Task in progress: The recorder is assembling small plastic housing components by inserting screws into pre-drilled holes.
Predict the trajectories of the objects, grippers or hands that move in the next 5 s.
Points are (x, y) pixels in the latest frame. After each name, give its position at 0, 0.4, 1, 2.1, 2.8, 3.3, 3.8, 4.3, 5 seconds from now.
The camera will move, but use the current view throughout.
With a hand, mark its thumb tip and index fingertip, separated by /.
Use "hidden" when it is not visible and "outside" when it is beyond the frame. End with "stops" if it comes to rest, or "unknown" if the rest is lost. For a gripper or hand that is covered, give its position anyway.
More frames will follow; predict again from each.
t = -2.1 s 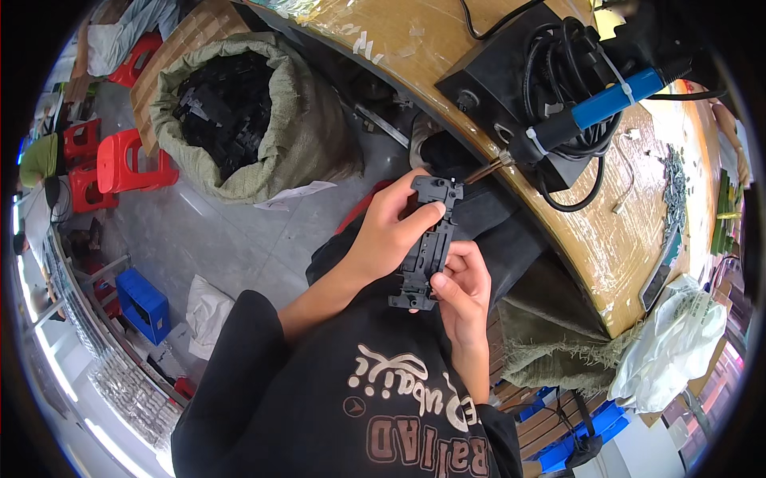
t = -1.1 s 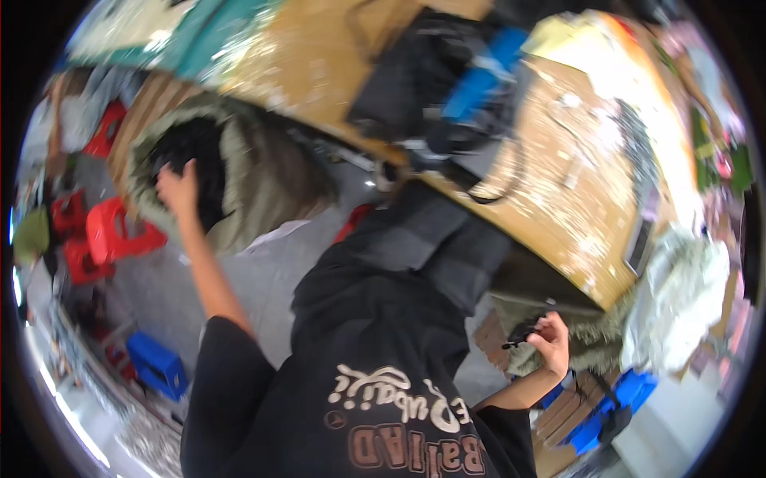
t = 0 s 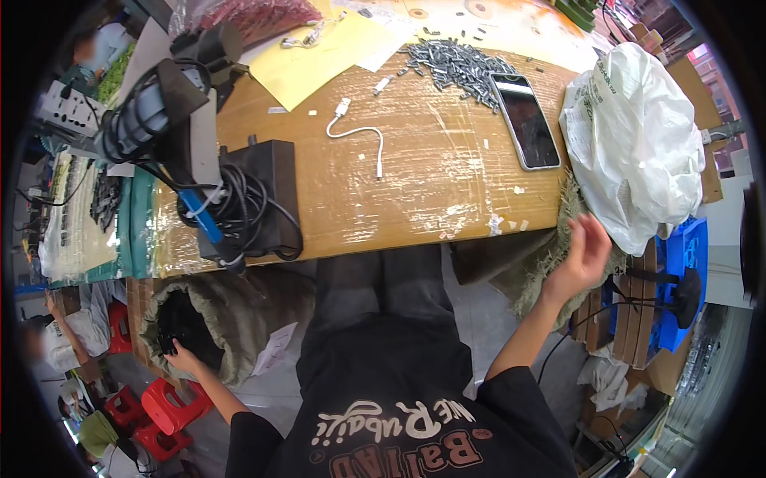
black plastic housing: hidden (176, 341) (379, 315) (359, 258) (375, 240) (392, 261) (416, 305) (329, 334) (306, 330)
small silver screw: hidden hidden (462, 133) (432, 235) (434, 219) (432, 221) hidden hidden hidden
left hand: (173, 339)/(166, 345) (172, 336)/(163, 325) (397, 332)/(390, 291) (363, 241)/(379, 209) (416, 239)/(407, 217) (420, 247)/(412, 220) (409, 290)/(432, 273) (317, 318)/(309, 308) (294, 313)/(285, 301)
right hand: (581, 226)/(589, 218) (476, 107)/(470, 92) (469, 140)/(471, 134) (436, 241)/(437, 220) (440, 223)/(449, 209) (435, 224)/(431, 210) (437, 270)/(433, 266) (354, 317)/(345, 307) (321, 334)/(316, 330)

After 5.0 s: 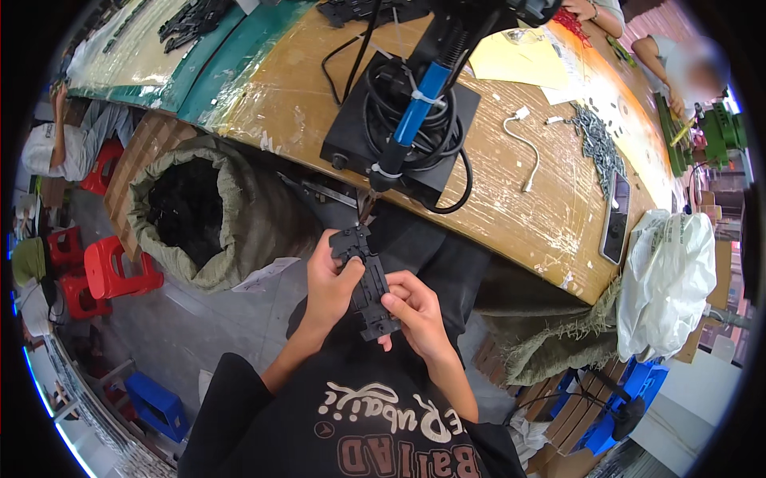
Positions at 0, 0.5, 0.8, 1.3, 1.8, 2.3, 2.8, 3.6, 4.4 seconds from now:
black plastic housing: (365, 282) (364, 281) (365, 277) (365, 275) (364, 275) (366, 280) (365, 275) (364, 273) (407, 294)
left hand: (358, 258)/(356, 240) (359, 260)/(353, 243) (360, 257)/(354, 237) (361, 255)/(353, 234) (360, 257)/(354, 236) (362, 262)/(356, 241) (361, 258)/(357, 236) (360, 254)/(353, 233) (404, 280)/(401, 252)
right hand: (386, 295)/(377, 286) (385, 296)/(376, 285) (384, 291)/(377, 282) (386, 289)/(378, 278) (384, 291)/(376, 279) (386, 295)/(380, 283) (385, 292)/(378, 280) (385, 289)/(377, 277) (424, 309)/(420, 300)

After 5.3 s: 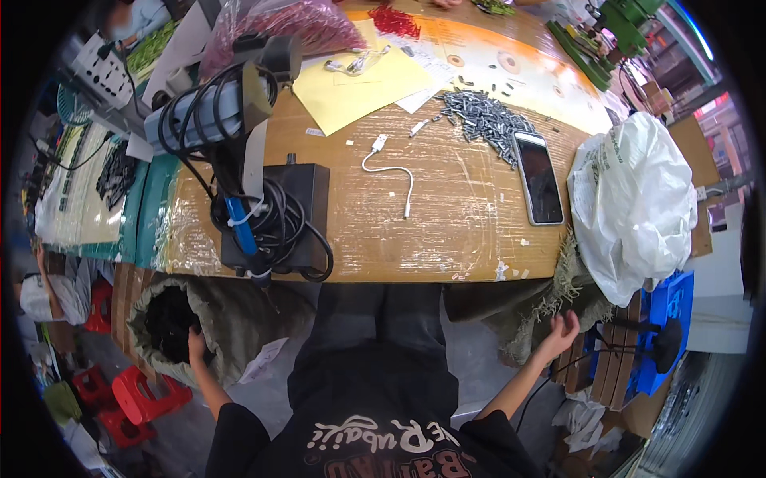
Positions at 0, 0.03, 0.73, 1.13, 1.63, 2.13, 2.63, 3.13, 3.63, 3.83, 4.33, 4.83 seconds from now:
black plastic housing: hidden hidden hidden hidden (142, 348) (397, 320) (433, 266) (453, 257) (452, 233) (448, 226) (415, 210) (414, 209)
small silver screw: hidden hidden hidden hidden (471, 136) (475, 163) (473, 220) (481, 224) (481, 210) (487, 211) (485, 214) (465, 214)
left hand: (204, 327)/(196, 323) (204, 327)/(197, 322) (210, 328)/(205, 324) (189, 335)/(179, 329) (133, 368)/(119, 364) (394, 317)/(383, 292) (425, 216)/(454, 214) (436, 238)/(427, 196) (450, 235)/(423, 192) (452, 224)/(440, 201) (436, 221)/(429, 196) (429, 218)/(422, 199)
right hand: (562, 316)/(572, 313) (565, 315)/(575, 310) (467, 149)/(471, 144) (466, 146)/(471, 140) (469, 143)/(474, 135) (474, 164)/(480, 158) (479, 225)/(475, 217) (484, 231)/(479, 220) (485, 218)/(484, 207) (484, 218)/(486, 206) (483, 221)/(491, 212) (467, 223)/(471, 215)

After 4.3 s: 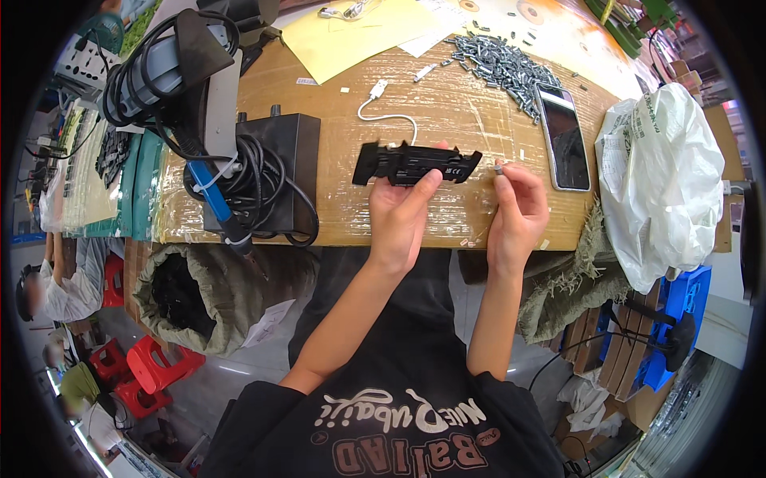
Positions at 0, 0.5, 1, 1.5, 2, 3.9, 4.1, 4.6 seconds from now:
black plastic housing: (415, 164) (413, 163) (408, 167) (414, 173) (460, 239) (291, 317) stops
small silver screw: (499, 171) (476, 170) (470, 172) (475, 174) hidden hidden hidden hidden
left hand: (440, 177)/(432, 147) (431, 173)/(423, 150) (426, 177)/(424, 153) (433, 184)/(432, 157) (436, 164)/(462, 173) (284, 290)/(279, 283) stops
right hand: (497, 179)/(506, 169) (478, 180)/(483, 171) (475, 181)/(491, 166) (479, 181)/(480, 166) (501, 188)/(500, 177) (494, 185)/(489, 172) stops

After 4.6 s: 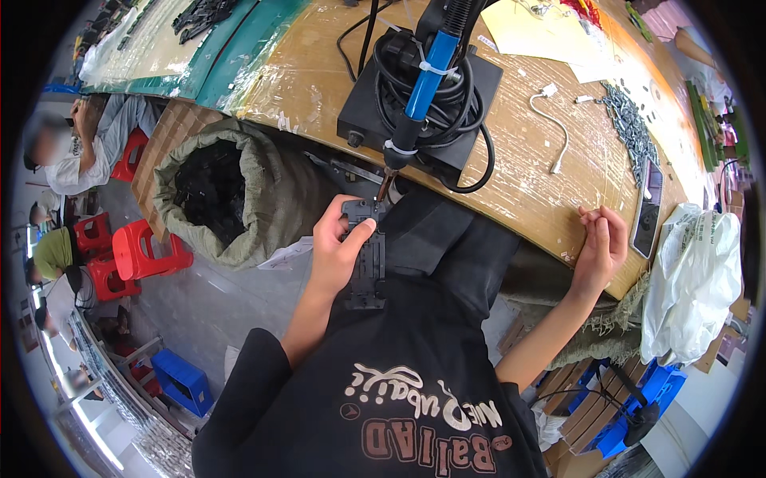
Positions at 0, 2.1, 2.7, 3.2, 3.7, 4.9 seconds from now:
black plastic housing: (365, 253) (365, 255) (364, 259) (364, 256) (363, 252) (549, 314)
left hand: (371, 223)/(367, 212) (372, 225)/(367, 214) (372, 230)/(367, 217) (372, 228)/(368, 215) (370, 223)/(365, 212) (440, 304)/(449, 263)
right hand: (602, 221)/(600, 209) (602, 223)/(601, 210) (602, 224)/(601, 210) (602, 224)/(602, 209) (602, 224)/(600, 211) (535, 323)/(544, 317)

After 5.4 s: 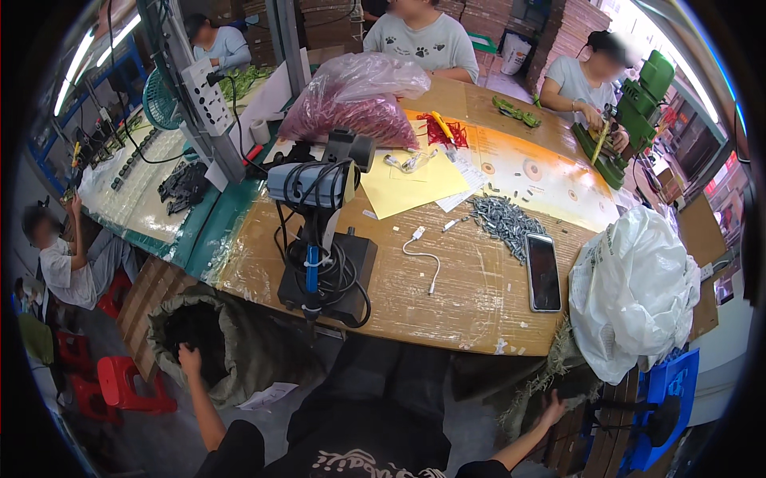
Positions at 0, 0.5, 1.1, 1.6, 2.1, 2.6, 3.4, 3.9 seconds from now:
black plastic housing: hidden (198, 343) (191, 350) (397, 387) (417, 353) (420, 364) (410, 365) (406, 369)
left hand: (200, 348)/(188, 342) (213, 354)/(196, 349) (179, 336)/(180, 334) (365, 378)/(416, 397) (412, 367)/(423, 362) (429, 381)/(431, 372) (436, 377)/(427, 353) (435, 383)/(426, 359)
right hand: (559, 393)/(564, 391) (555, 411)/(559, 409) (495, 266)/(500, 258) (483, 232)/(488, 227) (481, 220)/(483, 217) (486, 297)/(487, 291) (462, 375)/(472, 366) (466, 373)/(473, 361)

